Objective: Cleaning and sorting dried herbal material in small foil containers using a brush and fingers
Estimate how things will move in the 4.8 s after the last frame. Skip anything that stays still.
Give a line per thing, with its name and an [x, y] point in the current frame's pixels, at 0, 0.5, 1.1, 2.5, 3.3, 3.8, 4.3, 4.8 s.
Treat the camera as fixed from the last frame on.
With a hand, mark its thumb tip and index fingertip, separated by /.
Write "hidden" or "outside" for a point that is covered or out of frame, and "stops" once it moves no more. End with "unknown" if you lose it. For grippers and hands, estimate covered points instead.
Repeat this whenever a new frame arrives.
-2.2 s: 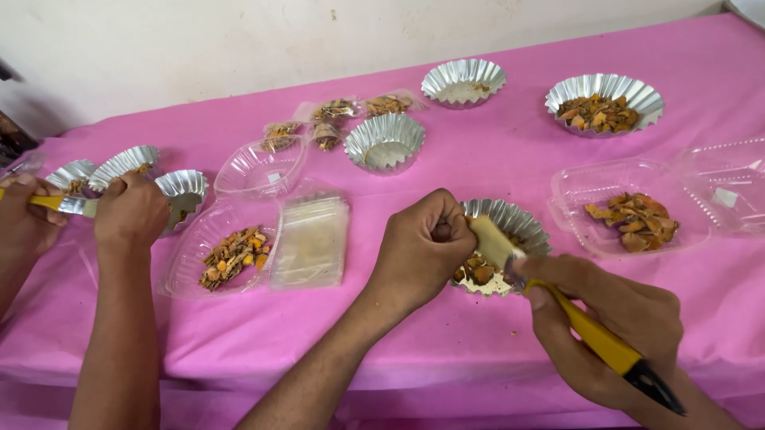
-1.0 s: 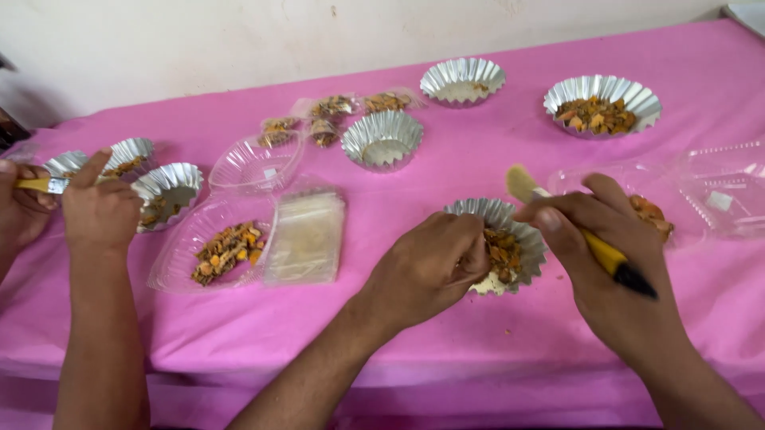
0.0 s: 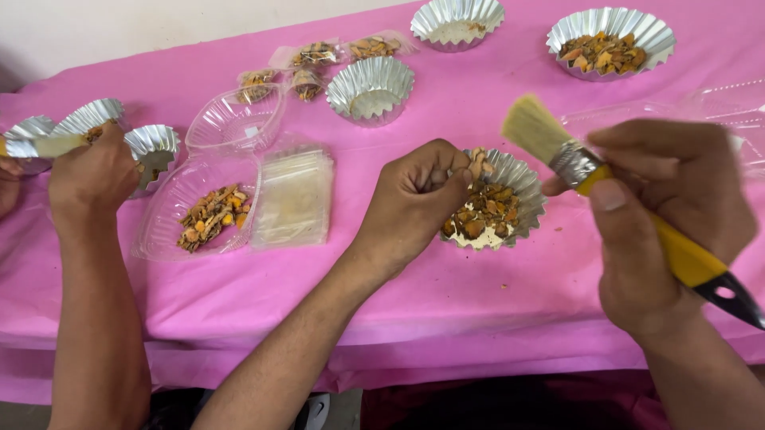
yellow-handled paintbrush: [624, 205] [584, 235] [587, 225] [606, 168] [706, 154] [657, 161] [606, 168] [552, 175]
left hand: [468, 174]/[467, 189] [464, 169]/[470, 181] [456, 178]/[461, 187] [473, 174]/[483, 180] [458, 225]/[466, 245] [472, 222]/[483, 231] [472, 203]/[480, 209] [489, 165]/[485, 181]
right hand: [594, 168]/[608, 139] [558, 203]/[539, 193] [561, 203]/[539, 200] [561, 147]/[534, 142] [658, 143]/[663, 156] [627, 324]/[616, 326] [552, 418]/[537, 415] [504, 179]/[496, 185]

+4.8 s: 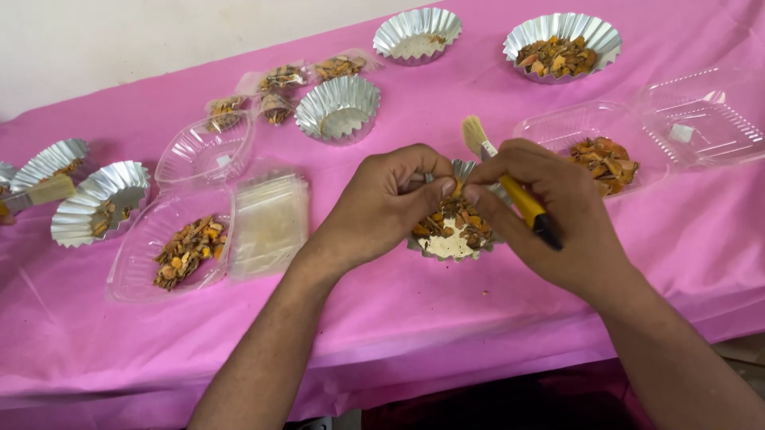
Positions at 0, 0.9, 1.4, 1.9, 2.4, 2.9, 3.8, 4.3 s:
yellow-handled paintbrush: [512, 185] [515, 229] [553, 220] [553, 223] [560, 232] [536, 237] [545, 199] [509, 222]
left hand: [453, 180]/[451, 195] [422, 185]/[411, 201] [426, 187]/[411, 200] [410, 247]/[416, 260] [427, 222]/[427, 227] [426, 210]/[437, 205] [422, 164]/[422, 165] [416, 160]/[416, 167]
right hand: [467, 193]/[461, 199] [490, 215]/[473, 203] [528, 191]/[517, 177] [529, 205]/[514, 194] [534, 213]/[520, 199] [540, 258]/[556, 210] [556, 218]/[550, 195] [516, 243]/[502, 237]

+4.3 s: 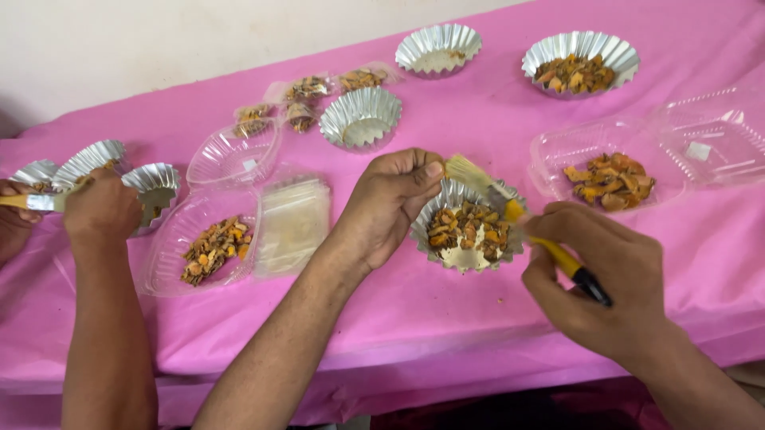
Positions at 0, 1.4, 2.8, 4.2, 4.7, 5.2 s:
yellow-handled paintbrush: [531, 229] [534, 232] [494, 163] [554, 227] [582, 313] [553, 280]
orange dried herb slice: [446, 167] [437, 176] [464, 185] hidden hidden hidden
left hand: [440, 168]/[440, 174] [445, 178]/[444, 178] [450, 183]/[454, 193] [442, 197]/[428, 203] [585, 144]/[580, 138] [483, 198]/[457, 251]
right hand: [536, 249]/[523, 243] [549, 238]/[539, 234] [475, 175]/[470, 190] [564, 243]/[551, 216] [596, 333]/[581, 305] [557, 310]/[571, 280]

